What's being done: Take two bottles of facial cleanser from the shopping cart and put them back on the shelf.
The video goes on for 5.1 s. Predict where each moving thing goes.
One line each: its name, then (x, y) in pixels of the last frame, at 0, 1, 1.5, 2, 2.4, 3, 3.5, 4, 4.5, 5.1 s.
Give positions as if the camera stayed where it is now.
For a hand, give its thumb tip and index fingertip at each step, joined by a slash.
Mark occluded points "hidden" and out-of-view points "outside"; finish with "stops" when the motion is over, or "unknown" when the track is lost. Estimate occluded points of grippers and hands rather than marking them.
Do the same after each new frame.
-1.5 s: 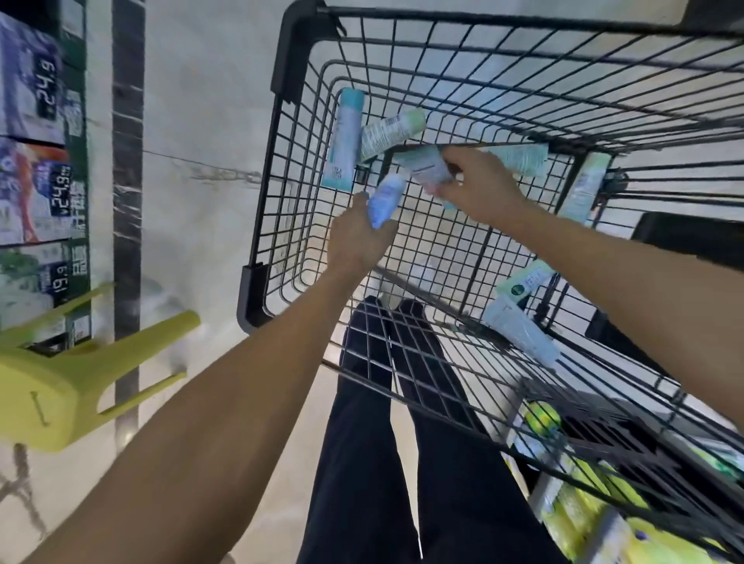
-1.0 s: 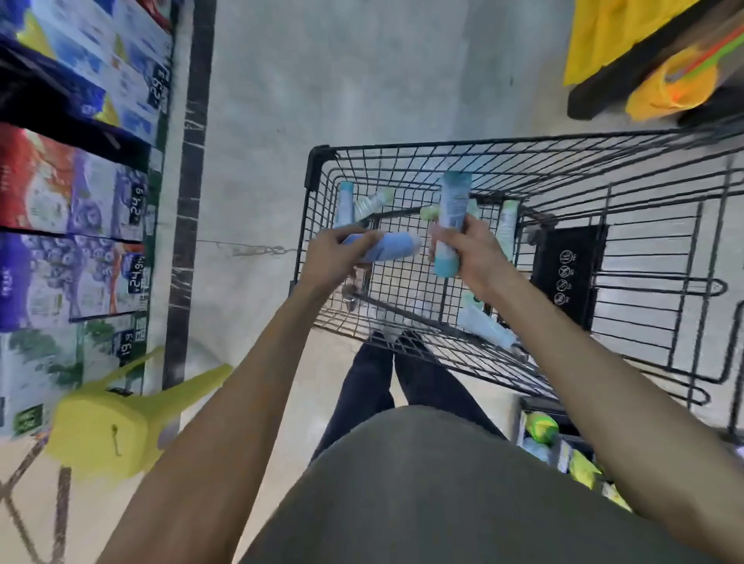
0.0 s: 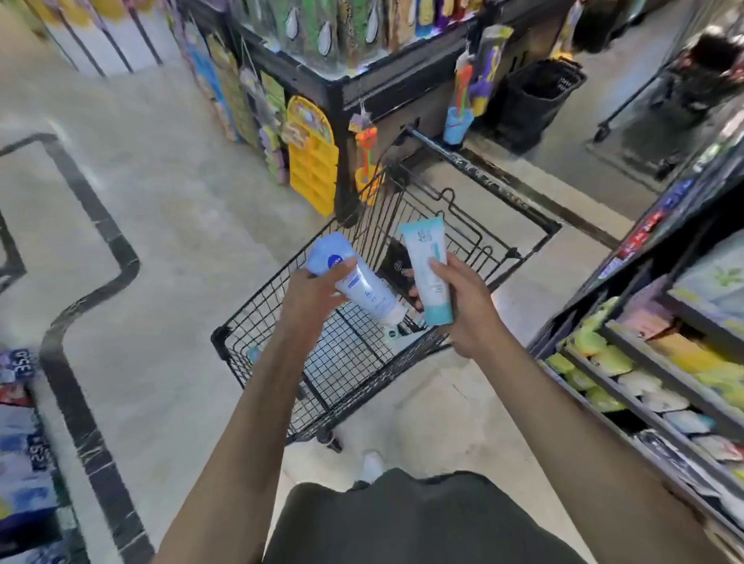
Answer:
blue Nivea cleanser tube: (358, 279) outside outside outside outside outside outside outside outside outside
teal cleanser tube: (429, 270) outside outside outside outside outside outside outside outside outside
left hand: (352, 266)/(352, 266) outside outside outside outside outside outside outside outside outside
right hand: (429, 265)/(420, 255) outside outside outside outside outside outside outside outside outside

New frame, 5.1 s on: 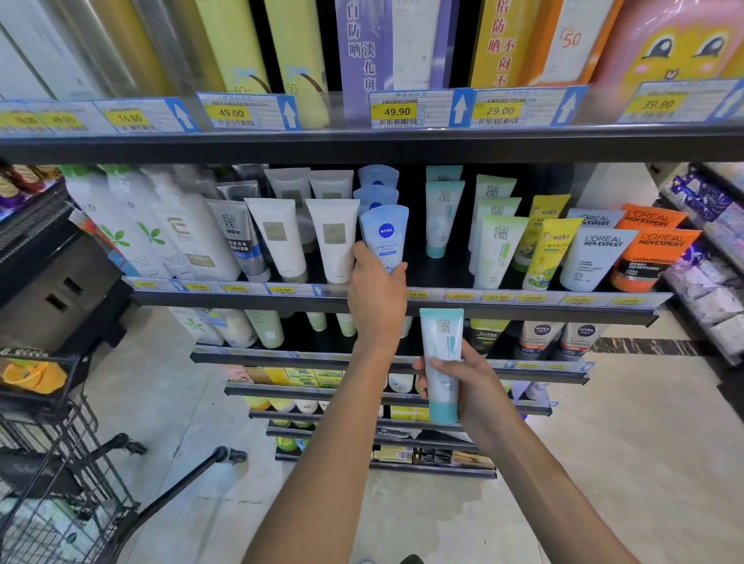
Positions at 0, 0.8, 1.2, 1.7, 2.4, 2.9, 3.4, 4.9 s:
teal cleanser tube: (443, 364) (441, 377) (438, 378) (433, 374) (420, 250) (413, 242) (426, 234) (425, 262)
left hand: (402, 263)/(370, 255) (390, 262)/(359, 245) (389, 265)/(355, 243) (385, 269)/(357, 253) (369, 303)/(362, 291) (370, 309)/(364, 289) (372, 309)/(364, 290) (193, 563)/(180, 540)
right hand: (427, 361)/(423, 336) (427, 371)/(424, 346) (424, 373)/(422, 348) (421, 371)/(423, 344) (409, 250)/(432, 231) (405, 250)/(431, 232) (413, 246)/(444, 240) (250, 551)/(260, 499)

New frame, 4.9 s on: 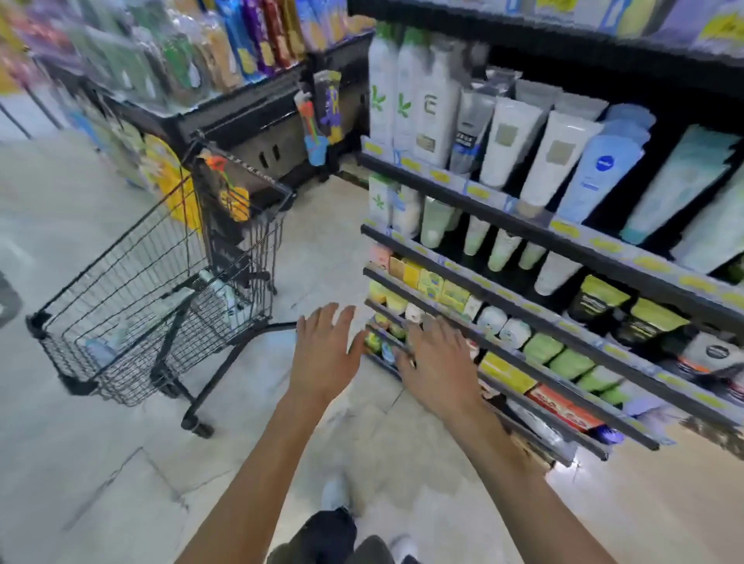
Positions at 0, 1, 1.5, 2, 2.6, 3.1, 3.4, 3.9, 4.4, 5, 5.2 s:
light green cleanser tube: hidden (171, 297) (171, 297) (171, 297) (171, 297) (172, 295) (161, 293) (112, 250) (102, 213) (220, 229) (275, 260)
light green cleanser tube: hidden (207, 278) (207, 278) (207, 278) (199, 274) (199, 283) (193, 284) (155, 231) (149, 205) (249, 244) (307, 286)
left hand: (361, 329)/(350, 317) (112, 332)/(99, 323) (103, 293)/(96, 297) (128, 282)/(121, 282) (170, 303)/(163, 298) (164, 304)/(163, 300) (161, 294)/(160, 298) (108, 253)/(109, 255) (88, 223)/(96, 213) (200, 244)/(215, 231) (259, 276)/(271, 263)
right hand: (396, 345)/(407, 324) (171, 322)/(181, 305) (142, 249)/(153, 244) (154, 251)/(167, 248) (196, 280)/(205, 274) (201, 288)/(202, 282) (190, 281)/(188, 280) (163, 231)/(156, 223) (146, 195)/(149, 192) (238, 228)/(251, 224) (305, 264)/(306, 262)

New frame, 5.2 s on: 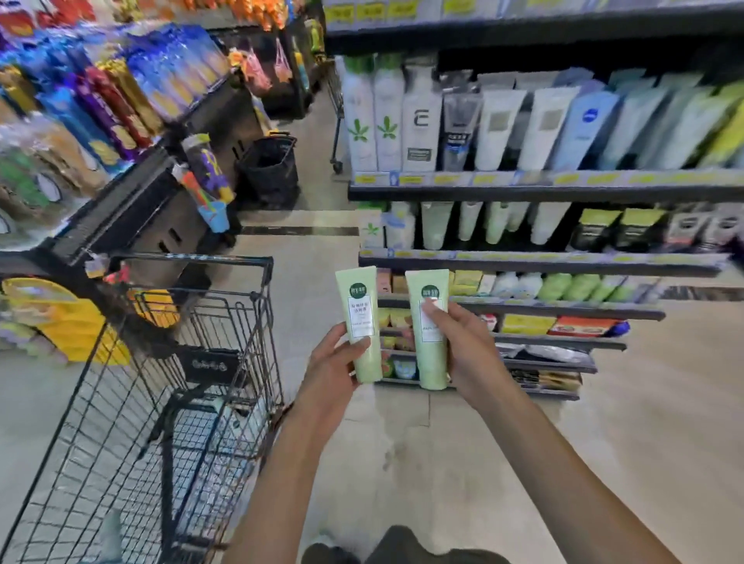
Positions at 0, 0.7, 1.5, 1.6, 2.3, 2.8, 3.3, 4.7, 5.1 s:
light green cleanser tube: (362, 323) (510, 302) (527, 233) (530, 228) (530, 222) (527, 219) (527, 219) (505, 218) (505, 218)
light green cleanser tube: (430, 328) (596, 311) (598, 274) (601, 277) (616, 278) (621, 283) (623, 298) (531, 225) (529, 225)
left hand: (368, 346)/(368, 327) (526, 325)/(508, 305) (538, 253)/(518, 244) (538, 246)/(522, 236) (532, 238)/(516, 229) (531, 230)/(511, 223) (530, 233)/(514, 236) (475, 261)/(470, 259) (475, 261)/(469, 258)
right hand: (424, 307)/(416, 305) (590, 292)/(585, 293) (594, 260)/(582, 263) (597, 261)/(585, 266) (613, 267)/(602, 269) (617, 275)/(607, 275) (618, 291)/(606, 293) (524, 235)/(527, 225) (524, 237)/(527, 228)

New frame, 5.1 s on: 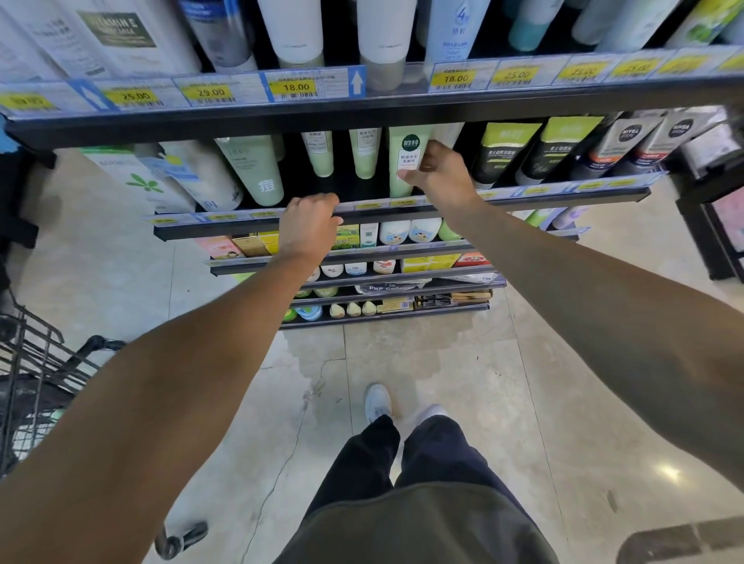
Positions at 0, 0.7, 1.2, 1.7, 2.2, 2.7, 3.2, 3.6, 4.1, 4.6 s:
light green cleanser tube: (75, 426) (75, 426) (75, 426) (75, 426) (75, 426) (75, 426) (75, 426) (74, 426) (76, 428) (6, 475)
left hand: (338, 217)/(330, 213) (322, 300)/(303, 271) outside outside outside outside outside outside outside outside
right hand: (403, 177)/(409, 157) (386, 314)/(380, 281) (224, 560)/(200, 506) outside outside outside outside (41, 448)/(59, 427) (53, 450)/(54, 429) outside

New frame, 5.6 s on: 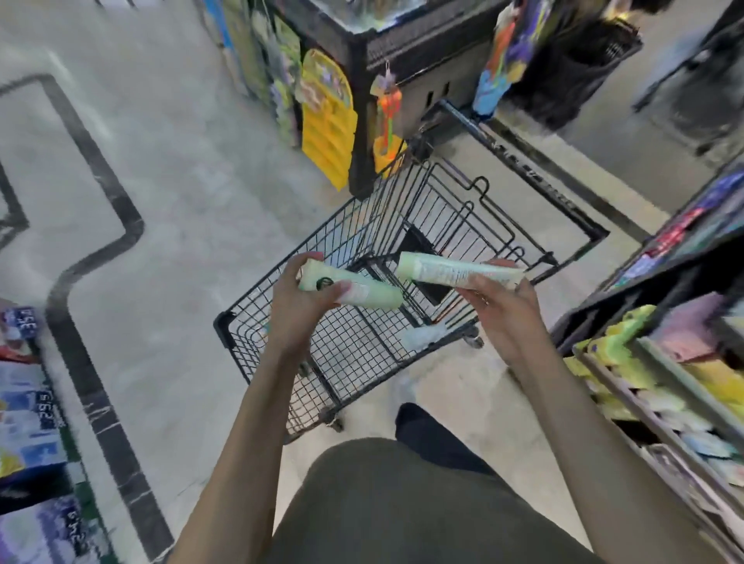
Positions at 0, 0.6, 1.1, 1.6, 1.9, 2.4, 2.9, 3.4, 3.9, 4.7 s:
light green cleanser tube: (350, 286) (499, 359) outside outside outside outside outside outside outside outside
light green cleanser tube: (460, 273) (668, 417) outside outside outside outside outside outside outside outside
left hand: (347, 288)/(327, 262) (516, 345)/(512, 341) outside outside outside outside outside outside outside outside
right hand: (471, 281)/(488, 267) (734, 450)/(712, 418) outside outside outside outside outside outside outside outside

